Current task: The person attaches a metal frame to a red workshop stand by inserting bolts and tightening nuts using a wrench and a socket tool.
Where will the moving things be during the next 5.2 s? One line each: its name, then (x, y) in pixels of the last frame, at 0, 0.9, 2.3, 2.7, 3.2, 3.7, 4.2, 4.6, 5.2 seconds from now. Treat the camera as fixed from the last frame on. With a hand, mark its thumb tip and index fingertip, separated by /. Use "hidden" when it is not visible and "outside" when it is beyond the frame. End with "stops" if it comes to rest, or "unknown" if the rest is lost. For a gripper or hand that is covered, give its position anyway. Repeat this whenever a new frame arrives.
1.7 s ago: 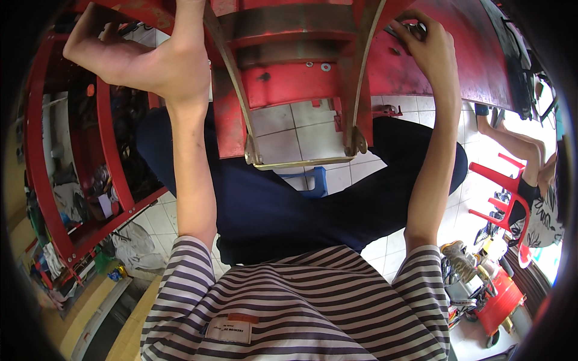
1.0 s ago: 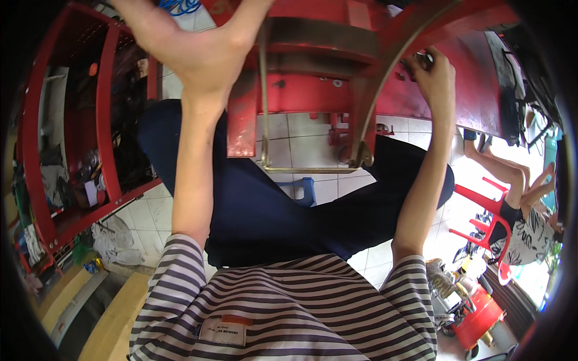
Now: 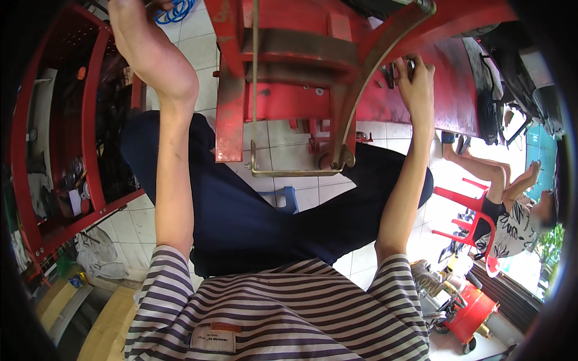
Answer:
steel combination wrench: (402, 70) (420, 72) (421, 71) (421, 66) (411, 63) (386, 67) (402, 73) (417, 78) (362, 14)
left hand: (110, 12)/outside outside outside outside outside outside outside outside outside
right hand: (399, 62)/(407, 59) (421, 52)/(420, 51) (421, 49)/(424, 48) (415, 46)/(419, 45) (409, 48)/(415, 47) (382, 74)/(387, 65) (371, 69)/(378, 67) (407, 67)/(408, 68) outside

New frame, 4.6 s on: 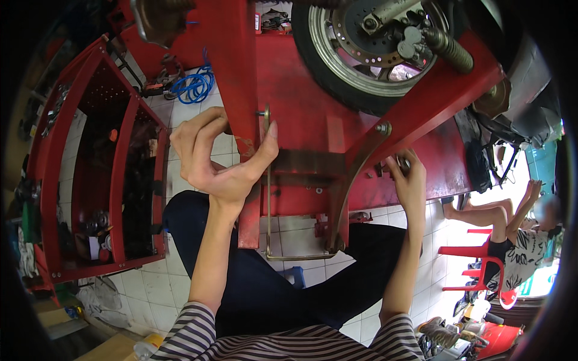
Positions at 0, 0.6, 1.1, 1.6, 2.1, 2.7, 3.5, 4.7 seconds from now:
steel combination wrench: (397, 165) (337, 156) (320, 138) (312, 135) (353, 145) (407, 235) (381, 178) (407, 172)
right hand: (388, 158)/(390, 157) (295, 134)/(302, 120) (286, 121)/(292, 112) (286, 109)/(289, 110) (321, 104)/(323, 99) (400, 201)/(380, 203) (373, 181)/(380, 173) (407, 163)/(404, 162)

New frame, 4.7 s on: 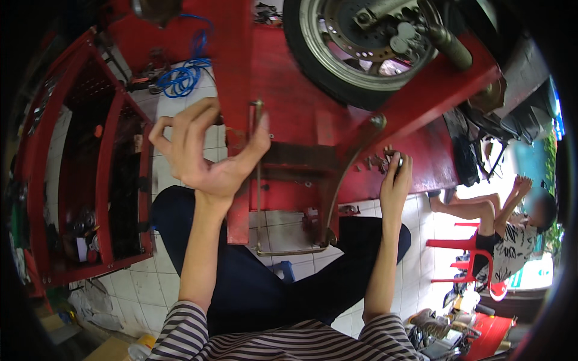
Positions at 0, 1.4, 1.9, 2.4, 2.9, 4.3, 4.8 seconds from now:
steel combination wrench: (396, 164) (394, 173) (349, 156) (317, 134) (297, 118) (298, 108) (298, 131)
small hex nut: hidden (381, 162) (304, 125) (271, 101) (264, 102) stops
right hand: (395, 155)/(392, 154) (383, 166)/(387, 164) (305, 128)/(305, 125) (274, 107)/(277, 109) (267, 92)/(277, 107) (271, 93)/(276, 95) (270, 107)/(272, 99)

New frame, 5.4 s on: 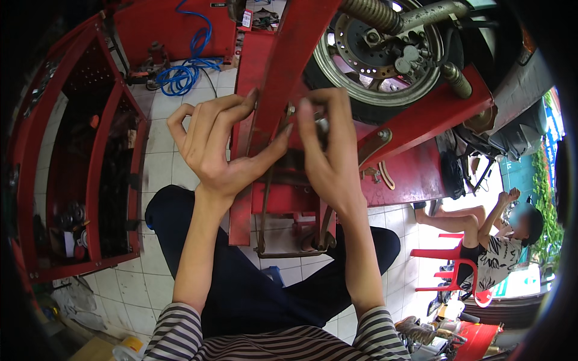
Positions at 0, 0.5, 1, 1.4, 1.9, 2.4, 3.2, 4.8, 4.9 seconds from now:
steel combination wrench: (321, 126) (390, 141) (346, 141) (382, 136) (354, 120) (349, 84) (357, 111) (315, 165) (315, 165)
small hex nut: (292, 109) (292, 109) (296, 112) (298, 111) (296, 110) (298, 112) (301, 111) stops
left hand: (276, 126)/(250, 106) (282, 124)/(250, 112) (284, 127)/(253, 116) stops
right hand: (306, 106)/(306, 107) (440, 124)/(414, 124) (344, 146)/(367, 135) (400, 138)/(382, 133) (379, 115)/(358, 117) (376, 55)/(350, 73) (367, 99)/(359, 96) (304, 198)/(312, 200) (302, 199)/(309, 200)

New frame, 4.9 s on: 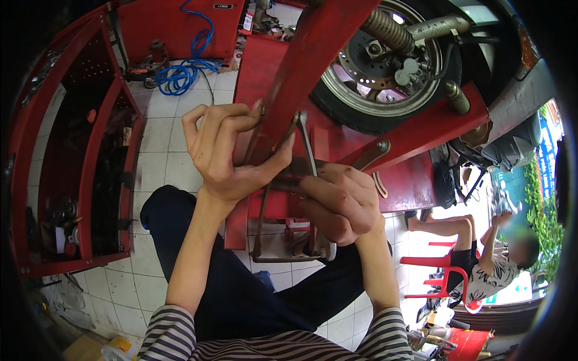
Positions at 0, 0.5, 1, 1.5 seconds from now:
steel combination wrench: (313, 171) (354, 137) (342, 107) (339, 173)
right hand: (300, 204)/(308, 205) (352, 136)/(348, 122) (334, 102)/(350, 87) (305, 205)/(322, 197)

